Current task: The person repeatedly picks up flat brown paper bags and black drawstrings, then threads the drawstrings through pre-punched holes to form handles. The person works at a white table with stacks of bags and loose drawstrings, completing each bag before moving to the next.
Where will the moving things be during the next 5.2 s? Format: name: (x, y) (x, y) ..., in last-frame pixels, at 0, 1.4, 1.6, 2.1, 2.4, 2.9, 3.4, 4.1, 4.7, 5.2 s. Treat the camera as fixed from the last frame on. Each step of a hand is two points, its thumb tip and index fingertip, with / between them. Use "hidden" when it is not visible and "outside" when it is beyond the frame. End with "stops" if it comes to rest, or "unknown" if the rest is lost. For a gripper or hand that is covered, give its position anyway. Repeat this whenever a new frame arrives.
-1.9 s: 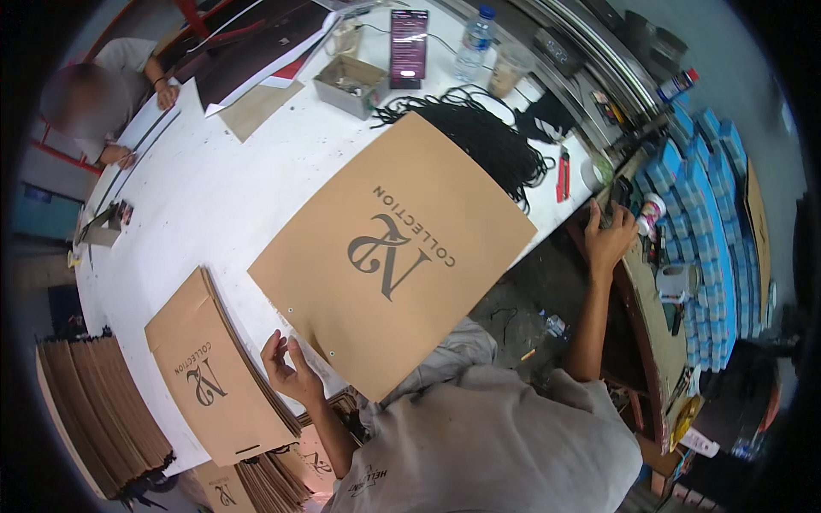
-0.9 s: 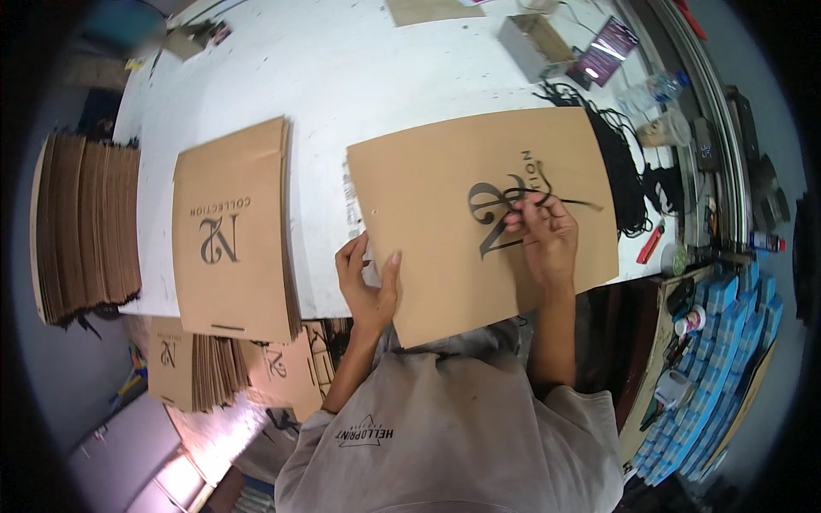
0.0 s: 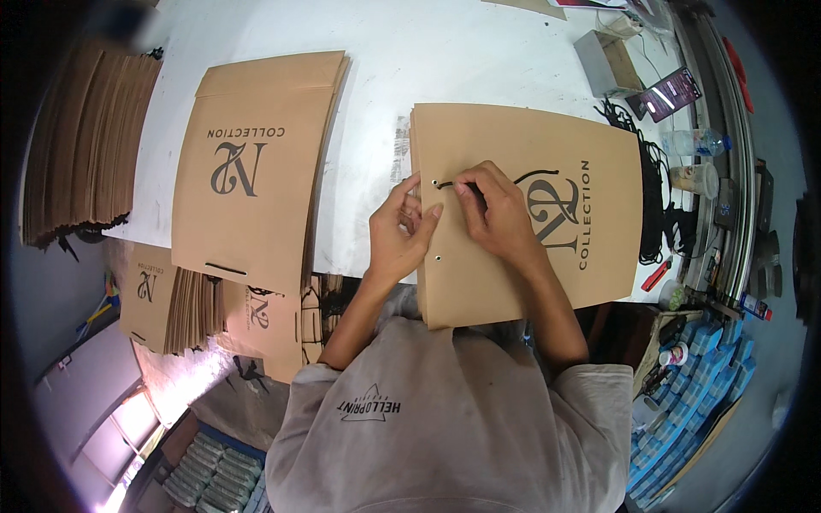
black drawstring: (500, 183) (484, 198) (483, 196) (430, 185) (438, 187) (431, 186) (435, 194) (438, 193) (433, 201) (440, 204)
left hand: (437, 207)/(422, 176) (398, 214)/(403, 201) (386, 177)/(429, 179) (400, 206)/(398, 196) (412, 206)/(415, 197) (401, 202)/(404, 199) (378, 198)/(369, 191) (427, 239)/(437, 224) (438, 262)/(441, 224) (400, 248)/(400, 218)
right hand: (463, 188)/(463, 183) (426, 211)/(422, 201) (428, 215)/(425, 206) (421, 209)/(414, 199) (430, 202)/(428, 200) (428, 211)/(420, 201) (495, 179)/(486, 162) (484, 257)/(484, 248) (463, 256)/(462, 249) (467, 252)/(476, 233)

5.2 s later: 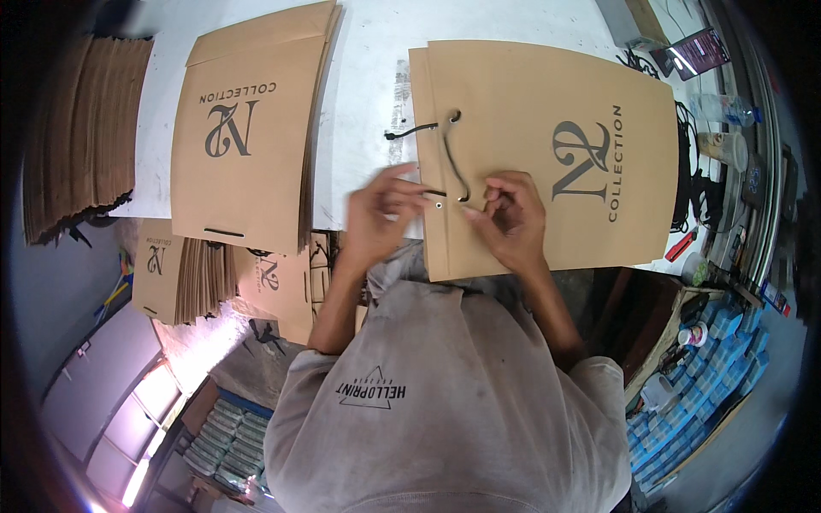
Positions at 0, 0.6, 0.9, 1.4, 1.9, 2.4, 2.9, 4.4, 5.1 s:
brown paper bag: (558, 159) (558, 159) (558, 159) (558, 159) (559, 166) (575, 176) (551, 180) (539, 173) (533, 170)
black drawstring: (446, 151) (465, 150) (461, 148) (456, 150) (446, 141) (417, 134) (386, 128) stops
black drawstring: hidden hidden hidden hidden hidden hidden (683, 200) (554, 181) (531, 181)
left hand: (403, 200)/(402, 168) (437, 207)/(437, 193) (429, 202)/(427, 192) (425, 205)/(432, 205) (387, 198)/(389, 194) (299, 147)/(311, 127) (380, 150)/(378, 135) (415, 164)/(409, 141) (403, 160)/(403, 148)
right hand: (477, 204)/(487, 183) (449, 209)/(446, 200) (448, 207)/(446, 201) (452, 207)/(449, 196) (556, 83)/(576, 41) (634, 316)/(643, 295) (680, 197)/(683, 196) (467, 160)/(467, 157) (436, 156)/(438, 146)

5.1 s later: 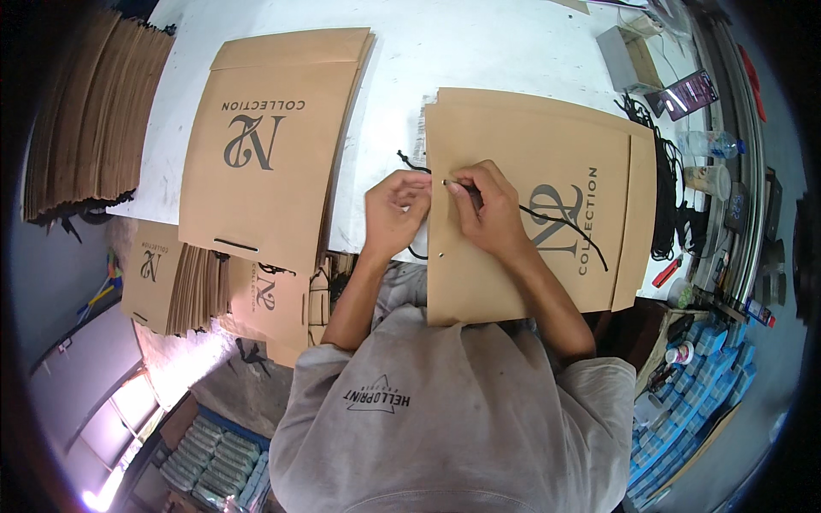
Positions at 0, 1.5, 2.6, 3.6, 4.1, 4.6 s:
black drawstring: (539, 215) (487, 176) (480, 194) (478, 194) (447, 207) (445, 202)
left hand: (422, 190)/(423, 179) (398, 205)/(405, 206) (429, 263)/(432, 231) (430, 257)/(432, 236) (411, 252)/(412, 234) (413, 252)/(408, 249)
right hand: (456, 189)/(458, 180) (425, 201)/(421, 190) (457, 263)/(460, 258) (454, 257)/(458, 249) (429, 263)/(428, 250) (435, 257)/(427, 248)

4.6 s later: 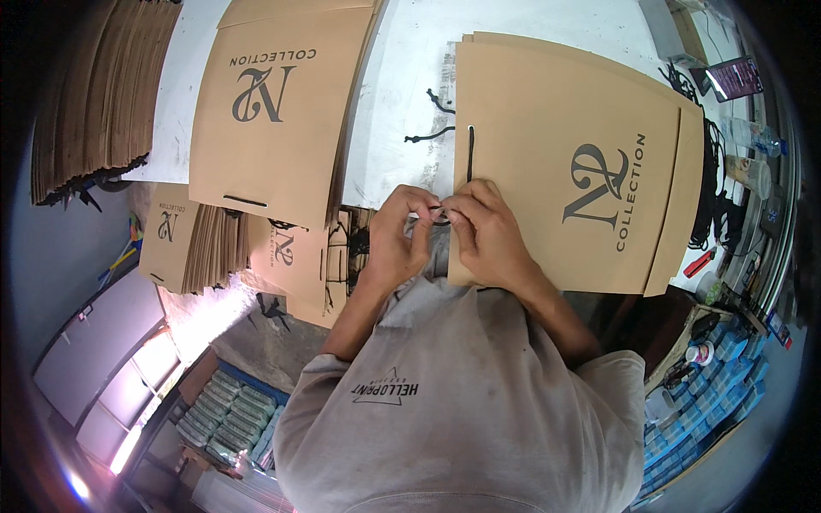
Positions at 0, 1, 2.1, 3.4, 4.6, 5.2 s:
brown paper bag: (580, 167) (575, 169) (279, 108) (278, 101) stops
brown paper bag: hidden hidden (582, 153) (572, 171) (585, 167) (589, 165)
black drawstring: (471, 156) (461, 163) (244, 211) stops
black drawstring: hidden hidden hidden (591, 167) (577, 168) (565, 156)
left hand: (432, 209)/(427, 205) (404, 203)/(404, 193) (245, 212)/(251, 215) (478, 149)/(467, 132) (475, 137)/(477, 122) (464, 131)/(462, 122)
right hand: (456, 216)/(449, 206) (469, 217)/(472, 188) (697, 212)/(701, 217) (628, 174)/(634, 174) (498, 137)/(505, 131) (488, 142)/(495, 121)

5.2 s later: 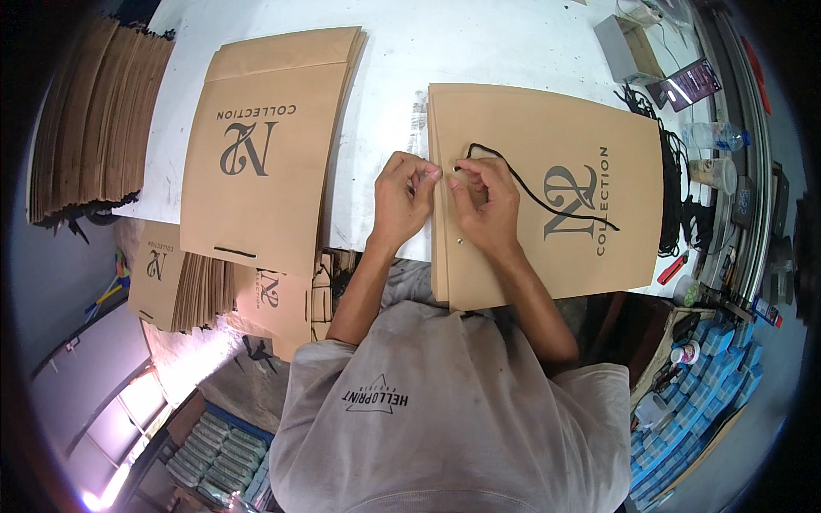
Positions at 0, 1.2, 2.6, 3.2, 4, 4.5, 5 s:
black drawstring: (526, 190) (494, 157) (505, 155) (504, 156) (466, 187) (467, 175) (464, 178)
left hand: (432, 175)/(431, 167) (431, 176)/(431, 165) (457, 231)/(453, 218) (447, 226)/(455, 207) (368, 219)/(367, 203) (439, 228)/(435, 217) (443, 225)/(448, 213)
right hand: (454, 183)/(460, 164) (450, 181)/(447, 177) (500, 244)/(499, 241) (477, 232)/(483, 230) (473, 232)/(480, 215) (458, 222)/(457, 209) (459, 224)/(455, 221)

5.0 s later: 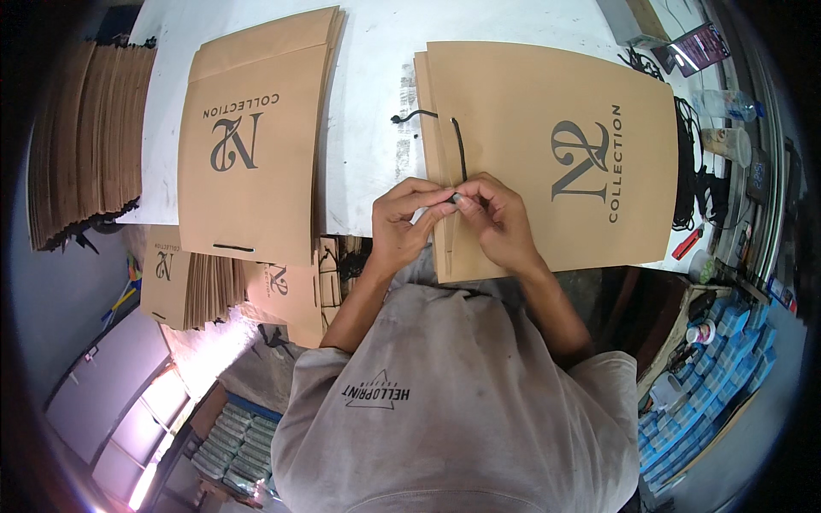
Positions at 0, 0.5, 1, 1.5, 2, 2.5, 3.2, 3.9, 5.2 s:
brown paper bag: (558, 160) (539, 148) (536, 91) (542, 79) (519, 143) (544, 152) (551, 169) stops
black drawstring: (459, 151) (431, 156) (411, 129) stops
black drawstring: hidden hidden hidden hidden hidden hidden (571, 211) (572, 215) (512, 146)
left hand: (441, 202)/(445, 189) (414, 219)/(417, 209) (404, 153)/(389, 139) (388, 149)/(384, 137) (462, 174)/(449, 153) (449, 199)/(437, 185) (447, 180)/(429, 155) (449, 154)/(444, 141) (429, 166)/(430, 152)
right hand: (458, 200)/(453, 197) (454, 188)/(450, 150) (555, 44)/(562, 17) (625, 249)/(623, 221) (605, 143)/(616, 123) (646, 163)/(647, 147) (490, 161)/(488, 154) (474, 151)/(475, 143) (445, 162)/(441, 161)

